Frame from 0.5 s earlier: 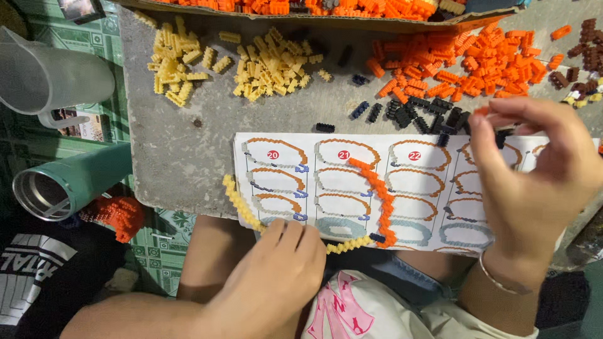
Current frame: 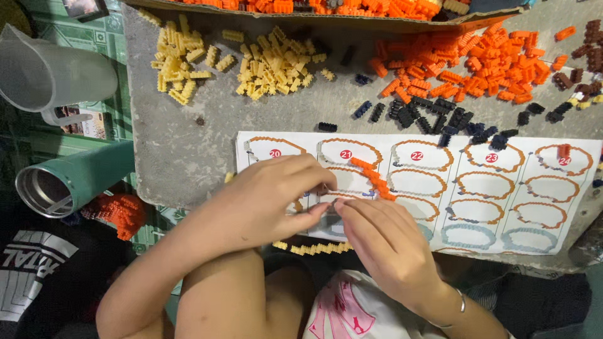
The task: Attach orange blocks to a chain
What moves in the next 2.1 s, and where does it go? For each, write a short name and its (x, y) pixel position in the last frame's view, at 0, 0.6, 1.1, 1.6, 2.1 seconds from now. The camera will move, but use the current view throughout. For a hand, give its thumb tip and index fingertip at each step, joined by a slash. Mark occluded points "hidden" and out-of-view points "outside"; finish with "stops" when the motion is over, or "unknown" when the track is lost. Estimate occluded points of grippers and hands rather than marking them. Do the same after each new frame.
yellow and orange block chain: (343, 247) (359, 244) (360, 248) (364, 247) (366, 246)
small orange block: (413, 158) (341, 203) (338, 168) (351, 170) (354, 169)
left hand: (324, 208)/(330, 190) (344, 205)/(332, 200) (336, 172)/(332, 167) (349, 173)/(349, 161) (351, 172)/(346, 165)
right hand: (346, 225)/(342, 211) (369, 193)/(385, 170) (370, 191)/(379, 177) stops

